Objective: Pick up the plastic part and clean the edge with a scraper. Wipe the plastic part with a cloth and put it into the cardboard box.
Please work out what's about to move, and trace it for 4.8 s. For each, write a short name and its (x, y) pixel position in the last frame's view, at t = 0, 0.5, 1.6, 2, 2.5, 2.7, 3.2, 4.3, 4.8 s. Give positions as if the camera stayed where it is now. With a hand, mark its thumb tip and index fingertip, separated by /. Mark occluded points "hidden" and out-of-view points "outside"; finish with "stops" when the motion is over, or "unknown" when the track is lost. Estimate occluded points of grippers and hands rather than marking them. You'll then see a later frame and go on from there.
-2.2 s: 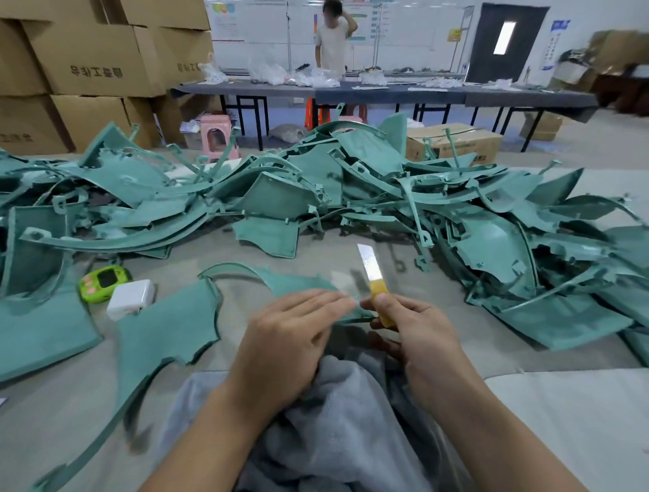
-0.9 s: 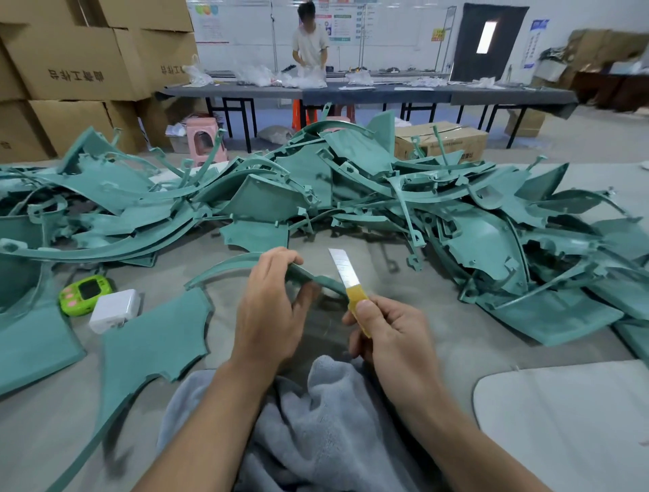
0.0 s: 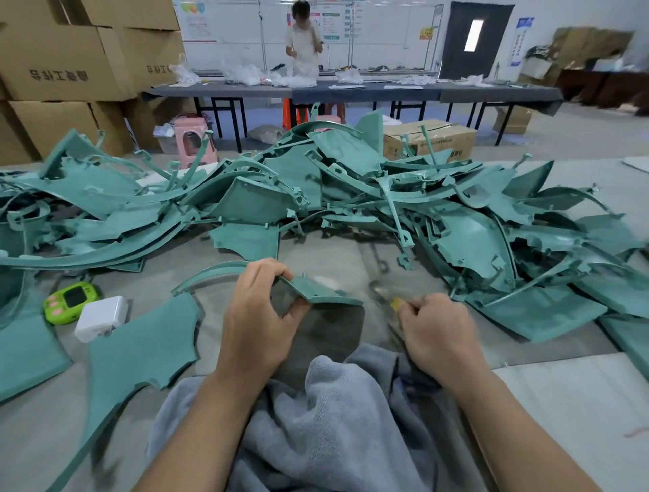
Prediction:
yellow-handled scraper knife: (392, 301) hidden (394, 315) stops
green plastic part with curved arm: (309, 290) (322, 291) (229, 292) (252, 286) (267, 278) (224, 277) (225, 296) (247, 300) (228, 294)
grey cloth: (330, 426) (330, 426) (264, 442) (309, 377) (298, 418) (300, 416) (308, 420) (331, 422) (356, 409)
left hand: (307, 298)/(291, 279) (303, 310)/(301, 281) (225, 300)/(227, 283) (270, 313)/(271, 319) (225, 277)/(272, 291) (222, 281)/(240, 318) (192, 279)/(199, 324) (189, 277)/(212, 305) (157, 280)/(179, 309)
right hand: (405, 298)/(416, 331) (363, 292)/(367, 274) (266, 449)/(255, 431) (314, 314)/(315, 285) (257, 340)/(243, 323) (261, 305)/(275, 307) (304, 322)/(295, 327) (333, 296)/(338, 308) (378, 282)/(382, 302)

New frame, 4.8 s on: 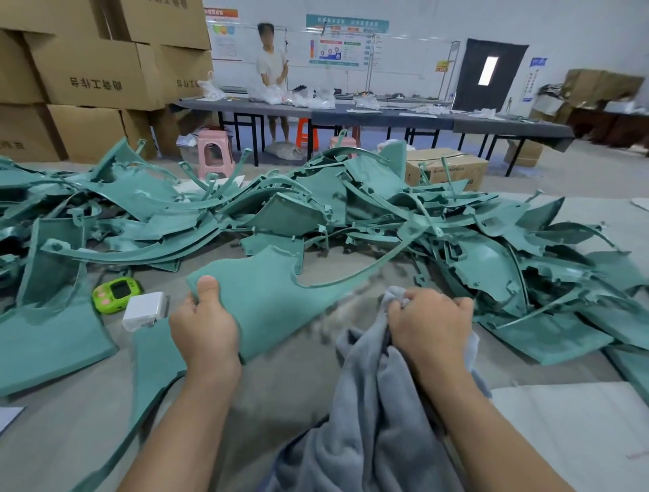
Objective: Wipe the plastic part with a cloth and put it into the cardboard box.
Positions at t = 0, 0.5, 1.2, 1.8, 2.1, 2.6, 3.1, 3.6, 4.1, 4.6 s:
green plastic part with curved arm: (264, 296) (317, 322) (243, 286) (307, 292) (303, 298) (317, 287) (311, 316) (345, 298) (319, 306) (299, 305)
grey cloth: (375, 411) (363, 387) (388, 367) (364, 391) (349, 419) (361, 408) (365, 409) (373, 411) stops
left hand: (204, 278)/(221, 306) (296, 301)/(287, 276) (269, 274)/(310, 271) (255, 277)/(301, 286) (228, 280)/(274, 277) (283, 291)/(293, 288) (270, 289)/(279, 282) (352, 319)/(346, 279) (300, 302)/(270, 279) (265, 282)/(267, 290)
right hand: (399, 297)/(401, 316) (362, 298)/(351, 303) (302, 328)/(299, 330) (312, 354)/(294, 335) (331, 364)/(324, 361) (288, 355)/(309, 334) (399, 308)/(391, 302) (323, 344)/(319, 294) (360, 310)/(353, 294) (402, 284)/(372, 276)

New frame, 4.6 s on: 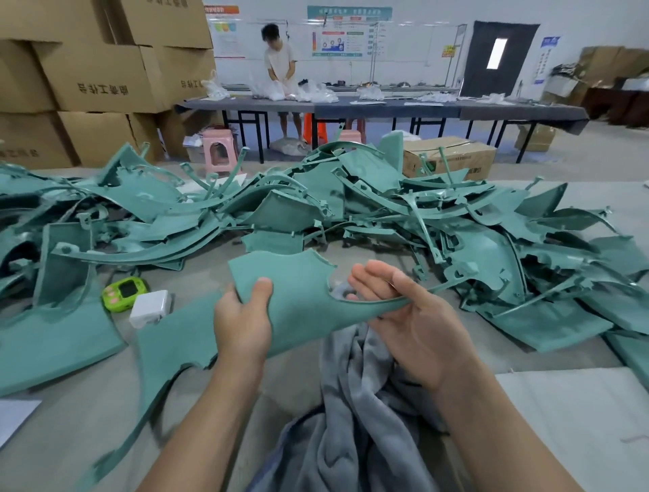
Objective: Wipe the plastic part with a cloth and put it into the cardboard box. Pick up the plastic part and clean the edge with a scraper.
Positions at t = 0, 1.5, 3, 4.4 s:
green plastic part with curved arm: (294, 299) outside hidden hidden
left hand: (261, 278)/(264, 285) outside unknown
right hand: (393, 276)/(364, 269) outside outside (287, 310)/(275, 308)

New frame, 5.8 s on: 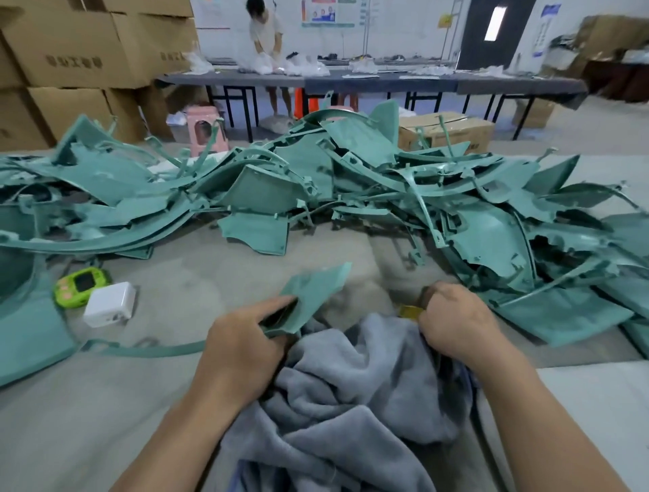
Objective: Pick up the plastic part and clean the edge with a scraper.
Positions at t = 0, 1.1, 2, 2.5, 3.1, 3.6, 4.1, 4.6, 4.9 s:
yellow-handled scraper knife: (410, 312) (377, 273) (367, 270) (378, 270) (381, 271) (390, 258) (348, 273) (349, 287) (357, 282)
green plastic part with curved arm: (309, 297) (280, 282) (290, 299) (291, 297) (309, 301) (327, 297) (299, 293) (283, 291) (283, 290)
left hand: (293, 325)/(300, 298) (277, 300)/(266, 306) (281, 313)/(286, 324) (279, 316)/(267, 334) (282, 327)/(296, 308) (284, 320)/(269, 261) (288, 322)/(296, 291) (272, 305)/(278, 285) (269, 305)/(276, 286)
right hand: (427, 309)/(428, 311) (384, 273)/(381, 286) (377, 271)/(382, 287) (386, 268)/(386, 283) (384, 278)/(369, 281) (392, 263)/(385, 272) (355, 277)/(356, 292) (356, 284)/(363, 302) (359, 278)/(367, 298)

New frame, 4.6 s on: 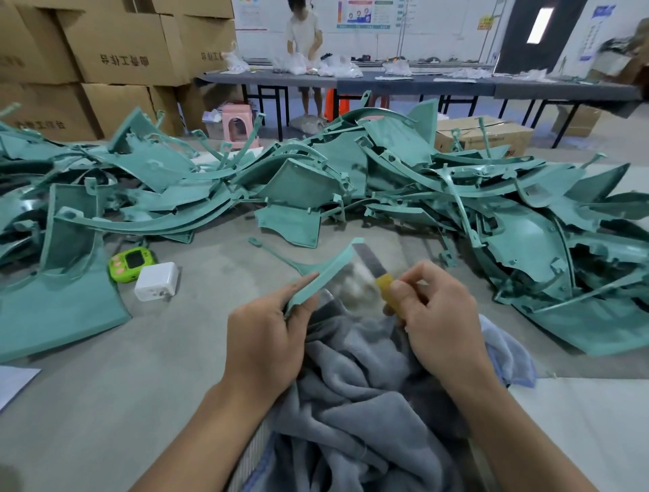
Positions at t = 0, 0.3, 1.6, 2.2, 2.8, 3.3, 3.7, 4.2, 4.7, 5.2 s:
yellow-handled scraper knife: (382, 279) (390, 276) (407, 267) (409, 260) (357, 283) (378, 276) (381, 275) (418, 264) (353, 294) (367, 293)
green plastic part with curved arm: (319, 278) (319, 278) (327, 269) (317, 273) (311, 279) (317, 282) (319, 287) (303, 295) (272, 301) (266, 304)
left hand: (309, 290)/(314, 273) (306, 290)/(312, 273) (317, 286)/(311, 289) (279, 276)/(239, 235) (304, 289)/(312, 283) (307, 290)/(311, 294) (307, 294)/(317, 280) (273, 310)/(286, 285) (234, 317)/(248, 293) (228, 315)/(245, 295)
right hand: (389, 277)/(396, 294) (392, 272)/(399, 291) (407, 269)/(401, 272) (410, 263)/(409, 275) (366, 287)/(368, 303) (385, 279)/(390, 293) (387, 274)/(391, 291) (421, 263)/(424, 282) (367, 298)/(370, 308) (380, 290)/(385, 304)

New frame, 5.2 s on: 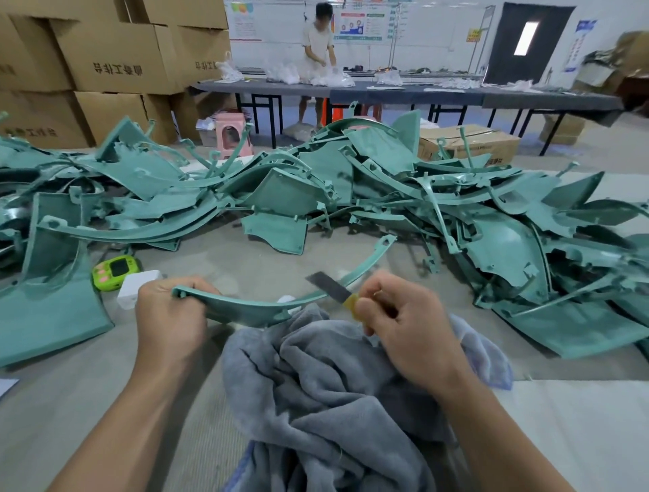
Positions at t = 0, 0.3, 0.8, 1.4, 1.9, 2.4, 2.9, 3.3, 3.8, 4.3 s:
yellow-handled scraper knife: (347, 298) (387, 267) (407, 261) (379, 269) (350, 279) (395, 256) (372, 273) (384, 273) (334, 291) (339, 288)
green plastic part with curved arm: (248, 310) (249, 310) (244, 289) (282, 310) (284, 313) (279, 303) (281, 298) (269, 301) (282, 310) (288, 310)
left hand: (210, 322)/(227, 301) (211, 325)/(223, 304) (206, 296)/(202, 294) (263, 306)/(279, 323) (269, 316)/(279, 334) (264, 320)/(275, 325) (267, 317)/(274, 323) (235, 290)/(249, 296) (263, 293)/(282, 305) (275, 304)/(285, 329)
right hand: (360, 296)/(364, 309) (389, 271)/(390, 289) (413, 270)/(407, 283) (384, 274)/(388, 289) (358, 285)/(365, 299) (399, 264)/(401, 282) (378, 282)/(383, 297) (388, 276)/(387, 290) (343, 302)/(336, 305) (348, 297)/(335, 298)

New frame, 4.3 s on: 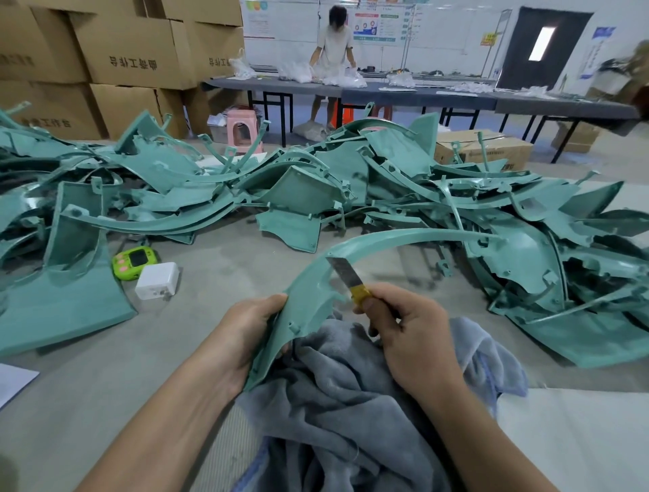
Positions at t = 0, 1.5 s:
yellow-handled scraper knife: (356, 288) (345, 301)
left hand: (291, 301)/(302, 325) (273, 286)/(290, 300)
right hand: (365, 297)/(353, 298) (348, 309)/(336, 308)

